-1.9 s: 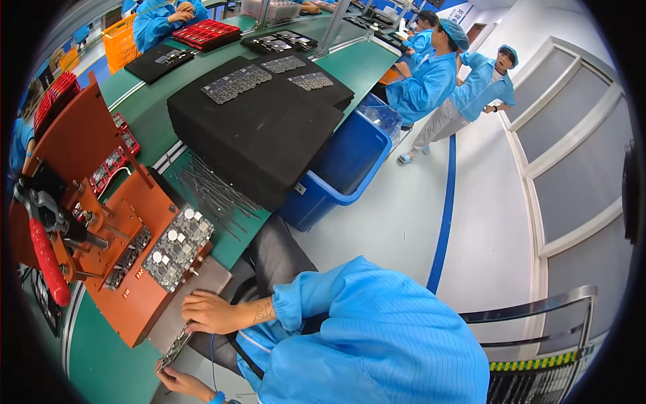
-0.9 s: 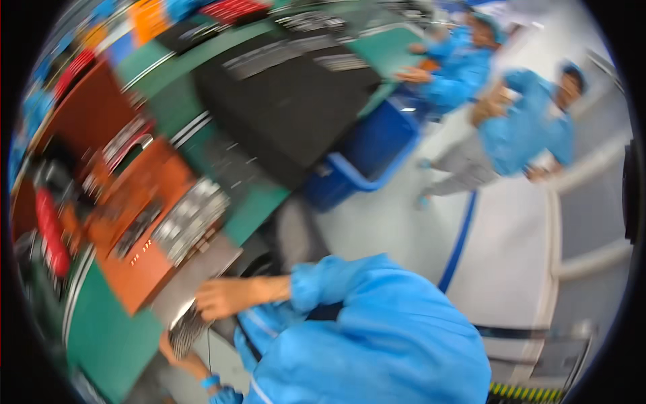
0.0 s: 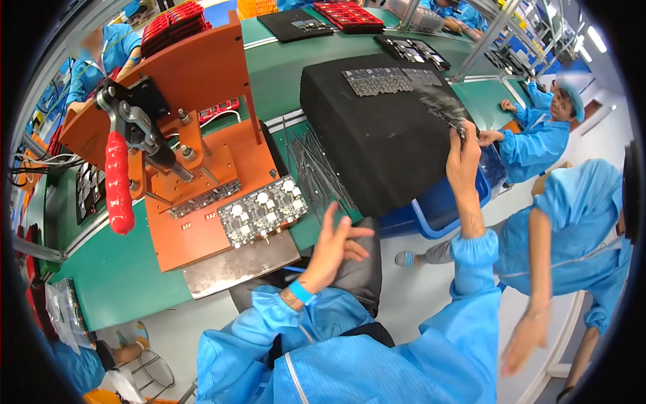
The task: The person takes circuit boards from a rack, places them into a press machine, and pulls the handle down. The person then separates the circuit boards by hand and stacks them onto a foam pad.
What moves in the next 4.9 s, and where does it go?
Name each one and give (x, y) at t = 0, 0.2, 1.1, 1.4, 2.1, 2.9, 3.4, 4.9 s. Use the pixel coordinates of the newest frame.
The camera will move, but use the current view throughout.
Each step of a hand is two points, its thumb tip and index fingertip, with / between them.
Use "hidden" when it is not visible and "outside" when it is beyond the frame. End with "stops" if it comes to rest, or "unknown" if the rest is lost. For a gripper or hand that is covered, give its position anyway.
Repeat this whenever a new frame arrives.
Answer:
red-handled press lever: (118, 184) (118, 184) (118, 184) (118, 184) (118, 184) (118, 184) (110, 33) hidden
black circuit board panel: (442, 107) (403, 125) (401, 123) (453, 99) (448, 123) hidden hidden hidden
black circuit board panel: (205, 199) (205, 199) (205, 199) (205, 199) (205, 199) (205, 199) (205, 199) (189, 272)
black circuit board panel: (262, 211) (262, 211) (262, 211) (262, 211) (262, 211) (262, 211) (262, 211) (228, 195)
black foam pad: (389, 131) (389, 131) (383, 125) (421, 108) (441, 115) hidden hidden hidden
left hand: (350, 219)/(338, 206) (364, 244)/(359, 223) (398, 200)/(393, 170) (397, 217)/(399, 181) (388, 217)/(401, 189) (394, 221)/(401, 187) (210, 263)/(207, 258) (179, 303)/(172, 295)
right hand: (455, 131)/(453, 122) (441, 132)/(433, 122) (444, 160)/(437, 149) (478, 139)/(477, 125) (465, 148)/(467, 151) (407, 100)/(409, 70) (93, 45)/(100, 10) (255, 209)/(230, 190)

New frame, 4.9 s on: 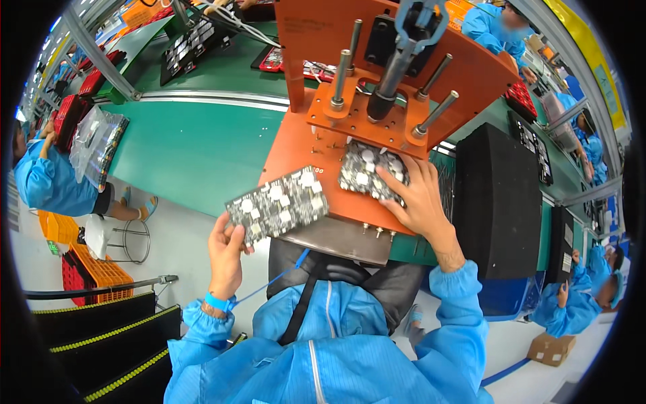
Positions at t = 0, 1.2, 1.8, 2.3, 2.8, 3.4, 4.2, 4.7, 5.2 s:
red-handled press lever: hidden hidden outside (398, 100) stops
black circuit board panel: (278, 205) (312, 242) (272, 266) (266, 268) (308, 223) (294, 238) (296, 224) (296, 244) (546, 292)
black circuit board panel: (376, 172) (345, 150) (350, 157) stops
left hand: (242, 224)/(235, 209) (274, 248)/(278, 243) (272, 251)/(268, 242) (249, 244)/(244, 240) (255, 214)/(237, 189) (263, 228)/(257, 223) (273, 208)/(253, 216) (252, 231)/(255, 223) (237, 211)/(238, 211)
right hand: (387, 200)/(382, 170) (359, 173)/(357, 142) outside (333, 159)/(332, 135) (336, 235)/(339, 222) (326, 248)/(335, 241) (325, 226)/(338, 225) (336, 261)/(338, 259) (513, 283)/(521, 274)

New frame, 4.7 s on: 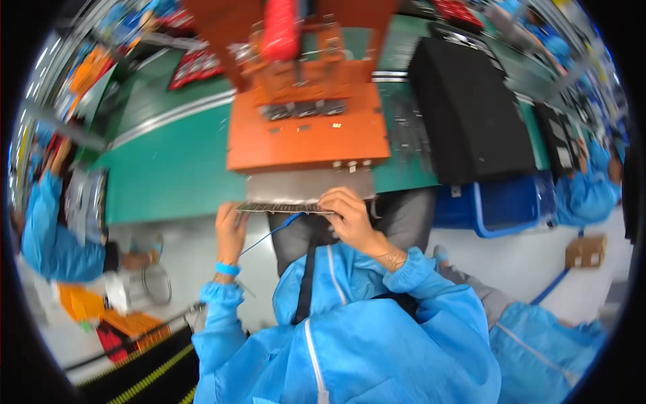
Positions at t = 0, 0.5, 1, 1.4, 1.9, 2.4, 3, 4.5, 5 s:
black circuit board panel: (287, 208) (548, 166) (481, 63) (478, 68) stops
black circuit board panel: hidden hidden hidden hidden hidden hidden (298, 398) (351, 175) (355, 138)
black circuit board panel: hidden hidden hidden hidden hidden hidden hidden (278, 234) (304, 238)
left hand: (247, 215)/(246, 205) (220, 193)/(221, 191) (393, 196)/(396, 189) (422, 146)/(417, 130) (367, 199)/(372, 177) (291, 217)/(290, 214) (298, 299)/(296, 301) (234, 199)/(276, 197) (298, 245)/(299, 230)
right hand: (329, 210)/(329, 208) (515, 176)/(520, 165) (503, 93)/(498, 79) (499, 176)/(504, 165) (364, 220)/(368, 211) (269, 288)/(254, 289) (296, 390)/(295, 403) (363, 110)/(356, 151) (370, 108)/(379, 93)

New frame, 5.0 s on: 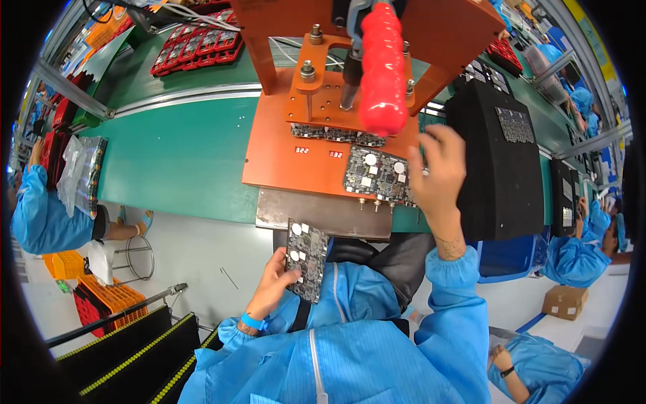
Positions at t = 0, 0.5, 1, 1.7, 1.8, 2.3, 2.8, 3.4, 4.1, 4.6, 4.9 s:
red-handled press lever: (383, 69) outside hidden hidden hidden hidden hidden hidden outside outside (251, 43)
black circuit board panel: (337, 134) (337, 134) (337, 134) (320, 113) (332, 112) (274, 175) (292, 227) (306, 228) (274, 255) (289, 251) (291, 256)
black circuit board panel: (306, 261) (293, 258) (275, 256) (404, 230) (420, 237) (388, 161) (336, 128) (328, 124) (335, 134) stops
left hand: (299, 267)/(302, 251) (277, 277)/(269, 258) (253, 237)/(254, 226) (274, 118)/(269, 105) (281, 115)/(279, 102) (238, 206)/(223, 190) (265, 256)/(253, 240) (276, 254)/(267, 236) (257, 240)/(260, 229) (258, 223)/(262, 214) (247, 226)/(246, 216)

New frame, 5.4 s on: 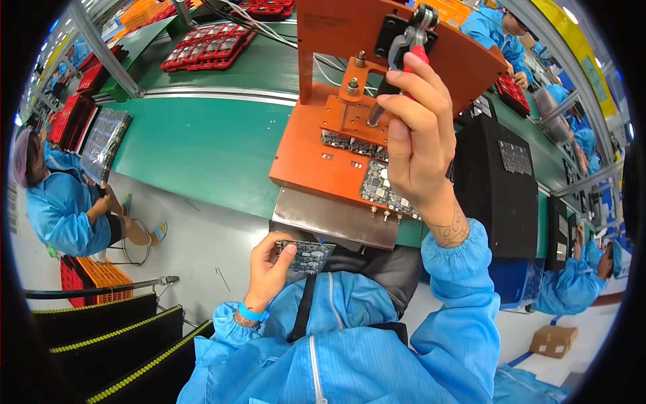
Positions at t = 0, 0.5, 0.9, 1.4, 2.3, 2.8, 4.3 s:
red-handled press lever: (416, 76) (432, 82) stops
black circuit board panel: (516, 158) (516, 158) (516, 158) (516, 158) (516, 158) (516, 158) (558, 171)
black circuit board panel: (305, 256) (307, 218) (308, 210) (300, 226) (376, 237) (555, 219) (552, 207)
black foam pad: (510, 192) (510, 192) (510, 192) (510, 192) (510, 192) (510, 192) (550, 206)
thin circuit board edge strip: hidden hidden hidden hidden (275, 217) (430, 228) hidden
left hand: (295, 246)/(294, 241) (281, 216)/(271, 192) (274, 204)/(271, 198) (274, 221)/(270, 214) (255, 220)/(259, 213) (414, 255)/(416, 257) (451, 257)/(459, 224)
right hand: (383, 113)/(380, 98) (337, 224)/(340, 220) (331, 226)/(345, 218) (331, 238)/(339, 233) (395, 255)/(394, 238) (542, 235)/(549, 227) (553, 242)/(556, 235)

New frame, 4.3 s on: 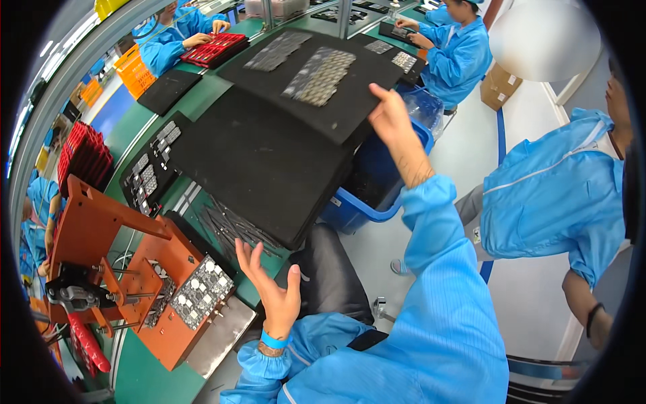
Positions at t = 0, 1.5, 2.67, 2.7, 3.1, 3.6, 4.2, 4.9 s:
red-handled press lever: (89, 343) (89, 343) (89, 343) (89, 343) hidden hidden hidden (42, 214)
black circuit board panel: (277, 50) (304, 84) stops
black circuit board panel: (319, 76) (342, 102) stops
black circuit board panel: (202, 292) (202, 292) (194, 293) (195, 296) (163, 284) (164, 286) (170, 282) (167, 276)
black circuit board panel: (158, 296) (158, 296) (194, 369) (199, 371) (224, 364) (219, 357) (220, 353) (231, 395)
black foam pad: (311, 81) (324, 99) stops
left hand: (297, 265)/(261, 242) (180, 359)/(179, 350) (214, 399)/(206, 394) (215, 400)/(208, 394) (238, 397)/(230, 391) (229, 390)/(222, 383) (226, 385)/(221, 377) outside/(220, 403)
right hand: (373, 83)/(369, 74) (66, 259)/(59, 249) (217, 301)/(183, 298) (211, 301)/(179, 299) (175, 295)/(154, 285) (167, 299)/(147, 288) (171, 298)/(152, 285) unknown

